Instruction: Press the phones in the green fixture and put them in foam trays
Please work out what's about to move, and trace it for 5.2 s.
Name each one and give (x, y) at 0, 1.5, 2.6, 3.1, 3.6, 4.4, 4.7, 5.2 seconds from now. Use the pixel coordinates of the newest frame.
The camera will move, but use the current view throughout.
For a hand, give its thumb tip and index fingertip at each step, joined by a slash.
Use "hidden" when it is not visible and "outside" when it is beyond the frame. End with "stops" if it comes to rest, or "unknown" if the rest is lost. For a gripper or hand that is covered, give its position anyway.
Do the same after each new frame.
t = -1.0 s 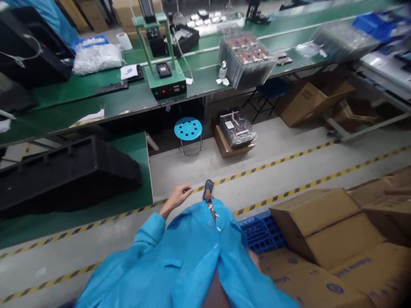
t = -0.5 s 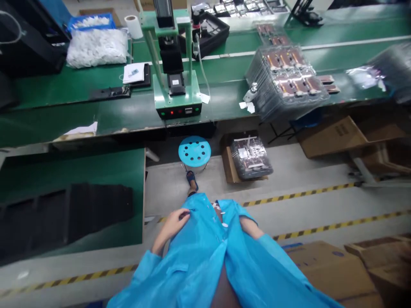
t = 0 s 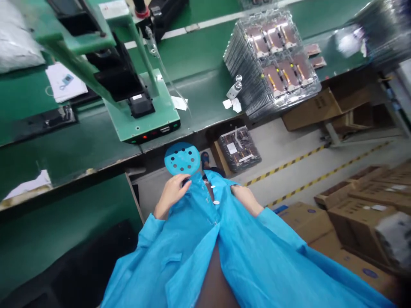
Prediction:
blue pen with black grip: hidden (227, 87) (211, 84) (208, 85) stops
white paper slip: (179, 103) (179, 103) (198, 99) stops
left hand: (189, 182)/(190, 178) (219, 102)/(216, 108) (201, 105)/(197, 99) stops

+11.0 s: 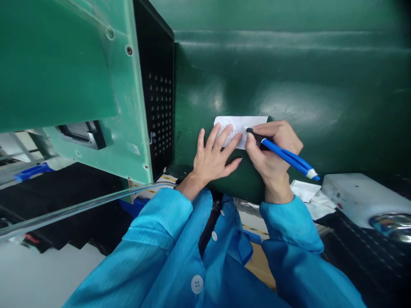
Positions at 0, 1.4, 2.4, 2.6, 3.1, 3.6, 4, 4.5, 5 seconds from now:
blue pen with black grip: (283, 153) (287, 154) (279, 145) stops
right hand: (248, 135)/(253, 136) (251, 136)/(256, 138) (246, 128)/(248, 131) (246, 127)/(249, 131) (246, 127)/(247, 131) (244, 128)/(246, 131) (244, 129)/(247, 132) stops

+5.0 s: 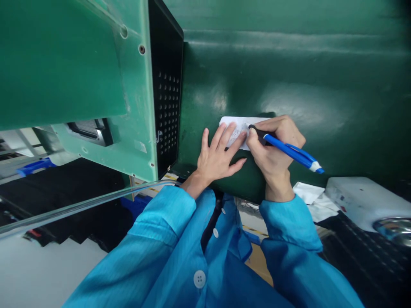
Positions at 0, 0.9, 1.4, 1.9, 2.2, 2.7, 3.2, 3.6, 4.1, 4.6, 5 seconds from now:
blue pen with black grip: (286, 148) (284, 149) (284, 148) (296, 150) (296, 150) (295, 152) (292, 149) (296, 153) (296, 150) stops
right hand: (254, 130)/(256, 135) (251, 131)/(254, 135) (251, 131)/(254, 135) (261, 129)/(264, 133) (262, 130)/(265, 133) (262, 132)/(265, 135) (259, 131)/(262, 134) (261, 132)/(265, 135) stops

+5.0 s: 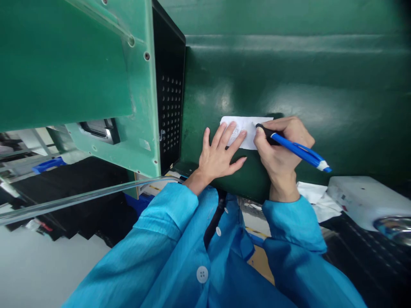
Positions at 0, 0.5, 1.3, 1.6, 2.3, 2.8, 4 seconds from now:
blue pen with black grip: (293, 147) (294, 148) (295, 149) (297, 149) (301, 151) (299, 151) (296, 150)

